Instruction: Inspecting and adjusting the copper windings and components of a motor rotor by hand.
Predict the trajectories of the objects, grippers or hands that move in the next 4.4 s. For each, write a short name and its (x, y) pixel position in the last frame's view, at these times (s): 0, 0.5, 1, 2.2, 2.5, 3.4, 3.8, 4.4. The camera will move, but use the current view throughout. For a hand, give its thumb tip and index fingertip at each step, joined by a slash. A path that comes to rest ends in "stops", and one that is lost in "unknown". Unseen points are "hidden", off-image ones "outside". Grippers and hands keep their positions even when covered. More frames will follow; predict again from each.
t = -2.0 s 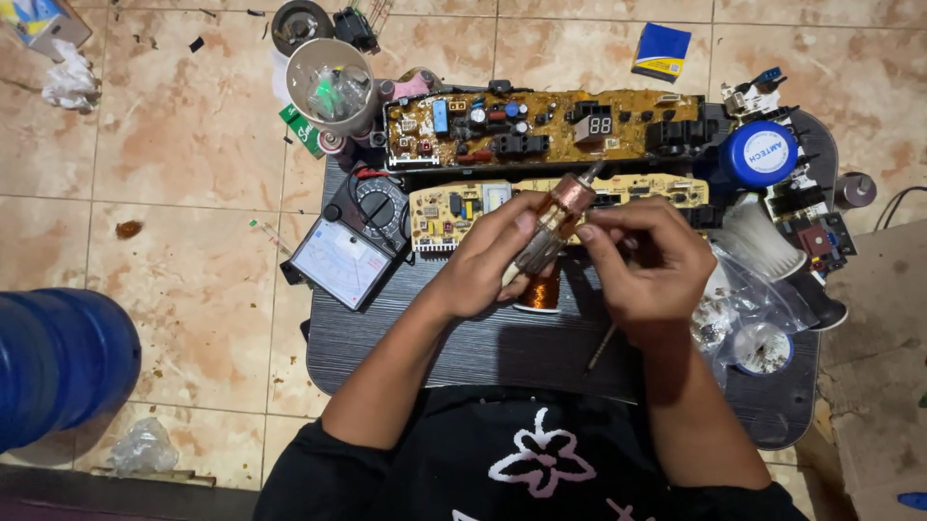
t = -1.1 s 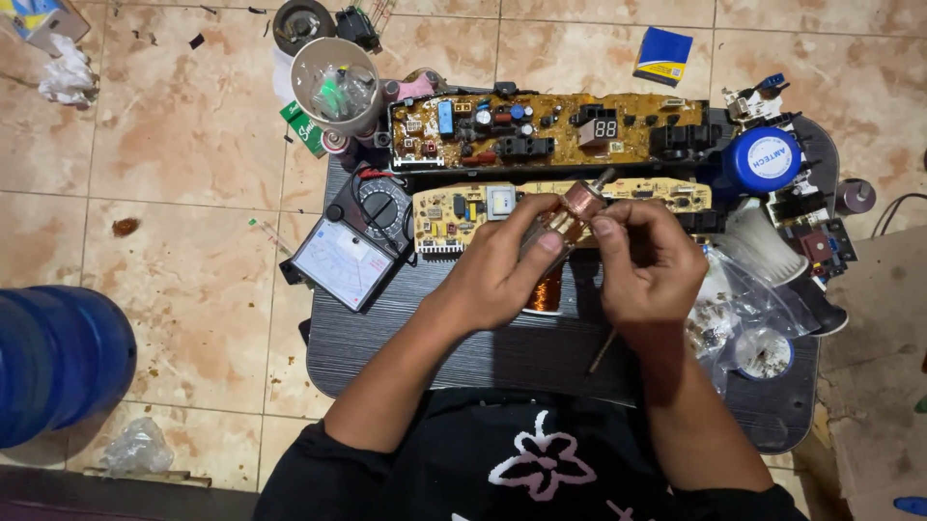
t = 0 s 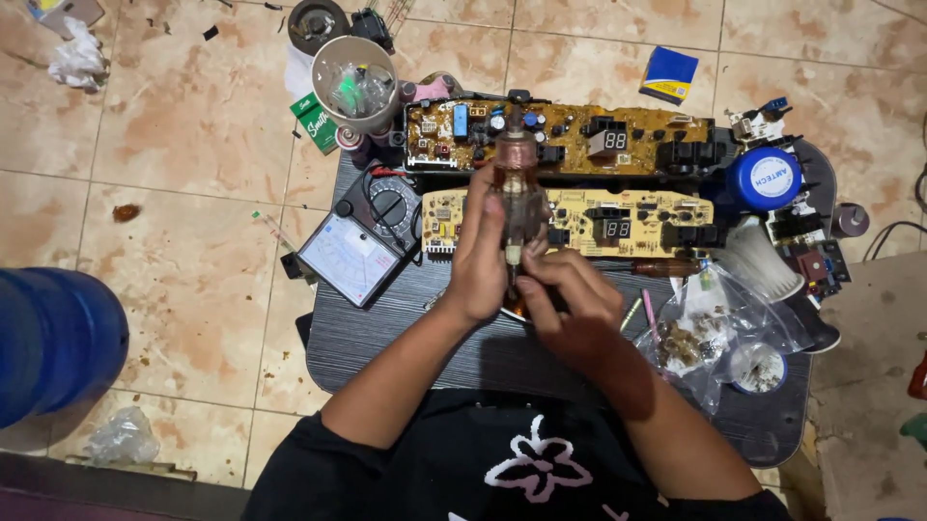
motor rotor with copper windings: (517, 207) (512, 203) (561, 233) (559, 237) (551, 230) (534, 170) (512, 187) (503, 195)
left hand: (484, 204)/(523, 167) (476, 185)/(535, 185) (537, 213)/(576, 207) (533, 210)/(579, 212) (536, 221)/(565, 210) (508, 166)/(550, 144) (478, 189)/(518, 154) (458, 192)/(514, 170)
right hand: (524, 279)/(526, 267) (551, 260)/(558, 256) (595, 231)/(609, 230) (589, 232)/(608, 226) (581, 238)/(597, 233) (579, 180)/(595, 201) (539, 209)/(559, 228) (539, 207)/(566, 225)

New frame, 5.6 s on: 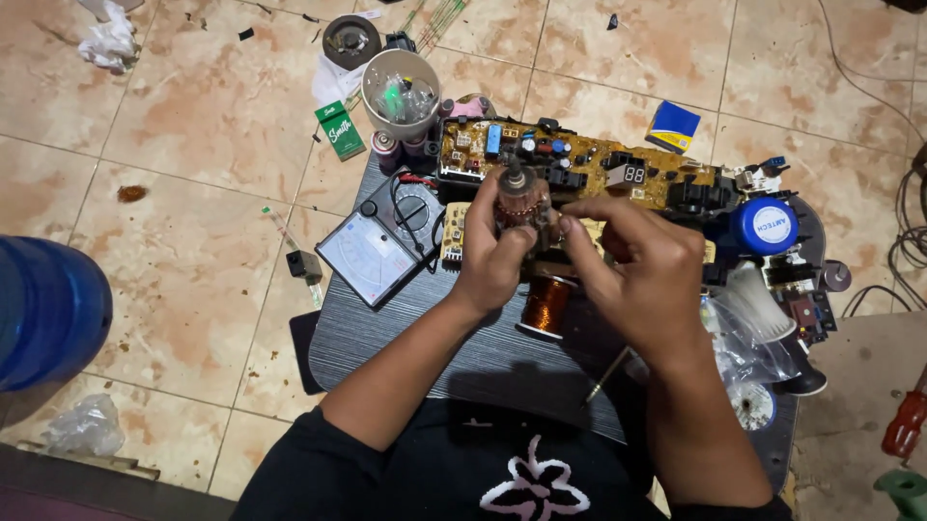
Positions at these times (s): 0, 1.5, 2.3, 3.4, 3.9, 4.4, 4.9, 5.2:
motor rotor with copper windings: (521, 205) (543, 197) (543, 208) (554, 210) (556, 208) (560, 209) (564, 213) (573, 220)
left hand: (528, 225)/(534, 187) (532, 193)/(549, 151) (530, 191)/(565, 169) (559, 238)/(561, 170) (554, 239)/(568, 187) (558, 243)/(574, 193) (561, 243)/(577, 204) (564, 260)/(586, 201)
right hand: (563, 222)/(560, 213) (605, 233)/(599, 228) (600, 247)/(616, 248) (603, 219)/(614, 213) (595, 212)/(605, 208) (594, 208)/(603, 205) (589, 211)/(597, 209) (602, 208)/(615, 203)

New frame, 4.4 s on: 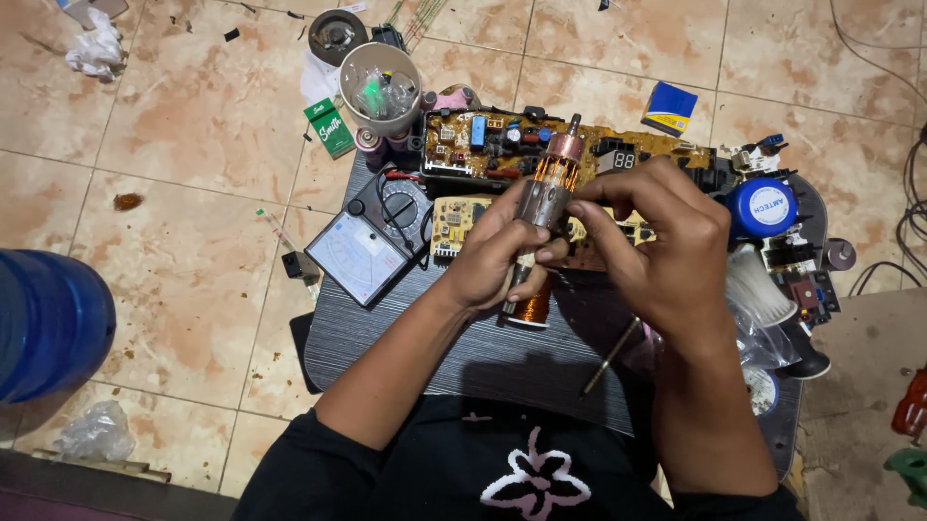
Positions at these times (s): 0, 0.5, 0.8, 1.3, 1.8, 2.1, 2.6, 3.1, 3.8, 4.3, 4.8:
motor rotor with copper windings: (546, 201) (550, 204) (559, 212) (520, 195) (498, 180) (497, 180) (545, 203) (555, 209) (534, 198) (490, 178) (491, 177)
left hand: (545, 236)/(560, 184) (548, 236)/(564, 195) (551, 253)/(572, 191) (524, 200)/(536, 164) (485, 180)/(509, 142) (465, 176)/(515, 143) (529, 188)/(560, 166) (561, 232)/(562, 196) (509, 184)/(556, 172) (448, 168)/(512, 159) (450, 161)/(519, 156)
right hand: (575, 200)/(584, 196) (570, 203)/(578, 200) (585, 199)/(598, 193) (577, 208)/(573, 197) (517, 255)/(520, 253) (567, 243)/(560, 237) (602, 204)/(616, 201) (592, 196)/(615, 189) (580, 201)/(595, 201) (496, 254)/(503, 245) (510, 255)/(514, 256)

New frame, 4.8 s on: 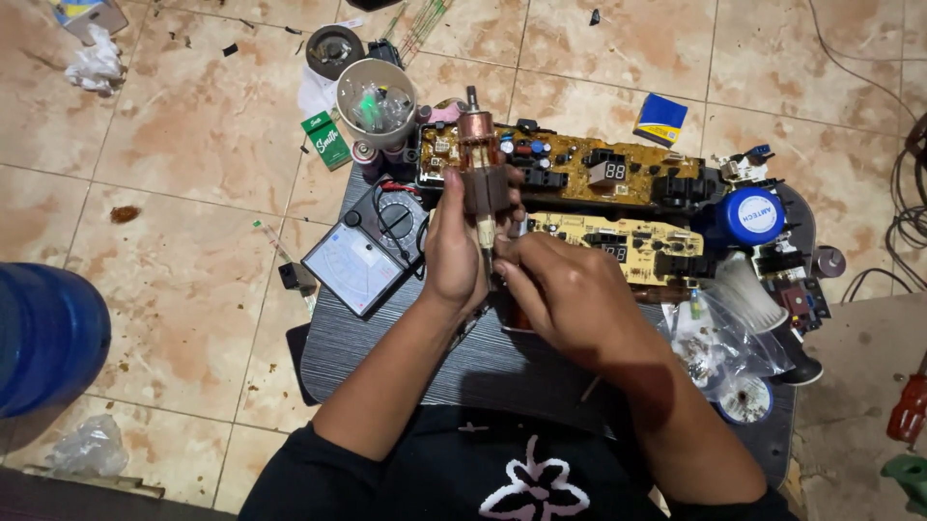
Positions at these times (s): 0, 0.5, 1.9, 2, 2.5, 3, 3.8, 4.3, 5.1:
motor rotor with copper windings: (484, 188) (513, 204) (537, 229) (528, 222) (519, 216) (486, 203) (525, 206) (550, 223) (523, 209)
left hand: (443, 173)/(511, 168) (482, 177)/(550, 191) (521, 225)/(566, 216) (534, 227)/(551, 221) (509, 209)/(548, 196) (445, 177)/(544, 188) (498, 190)/(551, 198) (537, 213)/(541, 202) (511, 202)/(523, 182)
right hand: (503, 264)/(507, 265) (567, 237)/(582, 233) (577, 228)/(590, 228) (571, 232)/(585, 242) (546, 248)/(558, 259) (514, 270)/(513, 255) (572, 256)/(576, 243) (582, 229)/(590, 226) (564, 237)/(571, 238)

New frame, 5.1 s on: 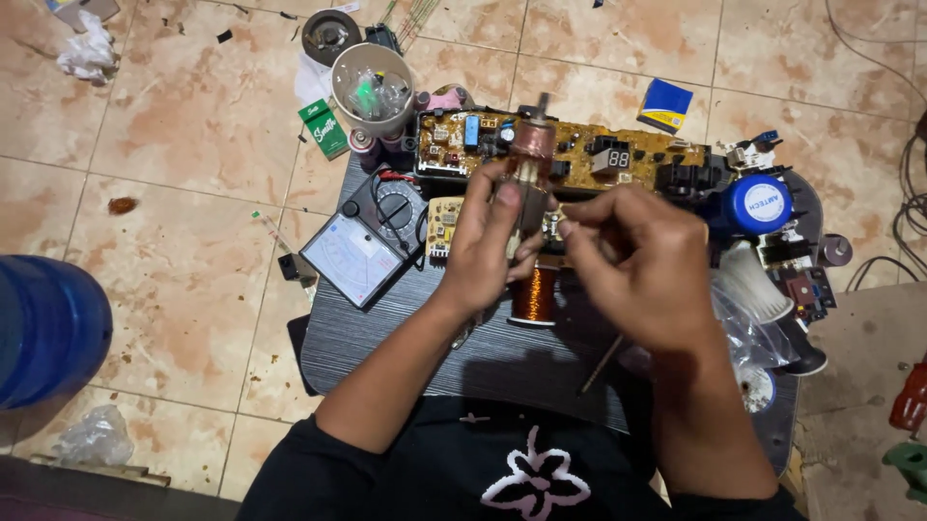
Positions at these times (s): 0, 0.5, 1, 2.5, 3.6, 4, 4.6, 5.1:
motor rotor with copper windings: (526, 198) (496, 190) (541, 205) (526, 203) (498, 189) (482, 191) (495, 195) (497, 182)
left hand: (514, 191)/(527, 171) (458, 176)/(519, 165) (520, 193)/(544, 176) (530, 204)/(548, 175) (479, 183)/(502, 179) (457, 176)/(516, 185) (467, 177)/(525, 185) (474, 170)/(506, 154)
right hand: (568, 228)/(576, 228) (529, 249)/(525, 234) (579, 212)/(595, 210) (575, 226)/(580, 231) (529, 261)/(529, 258) (538, 258)/(532, 251) (514, 281)/(515, 274) (557, 262)/(545, 217)

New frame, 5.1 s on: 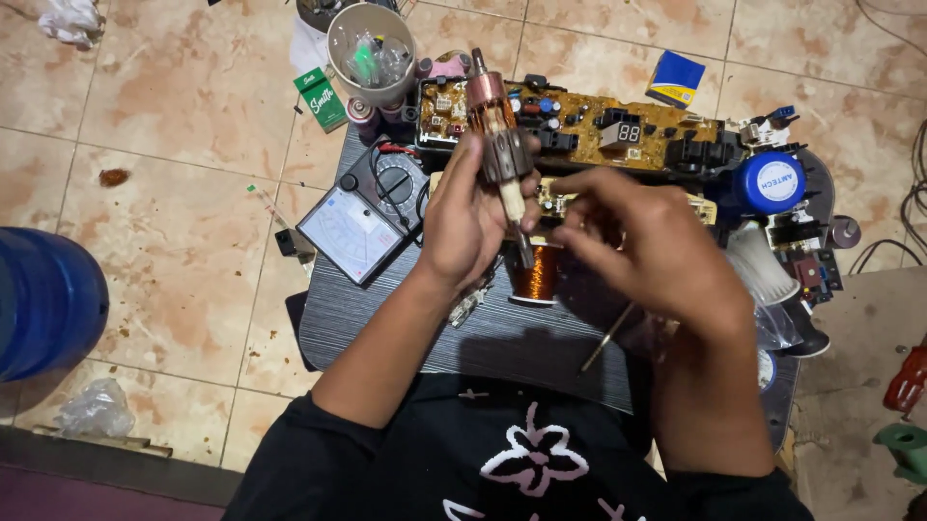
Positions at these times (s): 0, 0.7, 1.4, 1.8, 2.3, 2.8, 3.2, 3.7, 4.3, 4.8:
motor rotor with copper windings: (501, 153) (494, 153) (525, 170) (524, 165) (537, 178) (541, 193) (523, 177) (527, 181) (505, 163) (501, 162)
spool of copper wire: (535, 274) (535, 274) (547, 287) (541, 292) stops
left hand: (477, 140)/(511, 123) (527, 181)/(509, 130) (509, 164)/(526, 155) (507, 153)/(535, 147) (537, 182)/(542, 139) (524, 188)/(554, 159) (506, 168)/(534, 144) (516, 202)/(533, 138) (489, 167)/(503, 114) (488, 181)/(500, 118)
right hand: (562, 238)/(552, 190) (578, 221)/(573, 205) (606, 188)/(608, 193) (597, 192)/(613, 198) (596, 185)/(619, 187) (576, 176)/(595, 186) (561, 176)/(572, 192) (567, 185)/(593, 219) (538, 200)/(541, 189) (532, 206)/(533, 208)

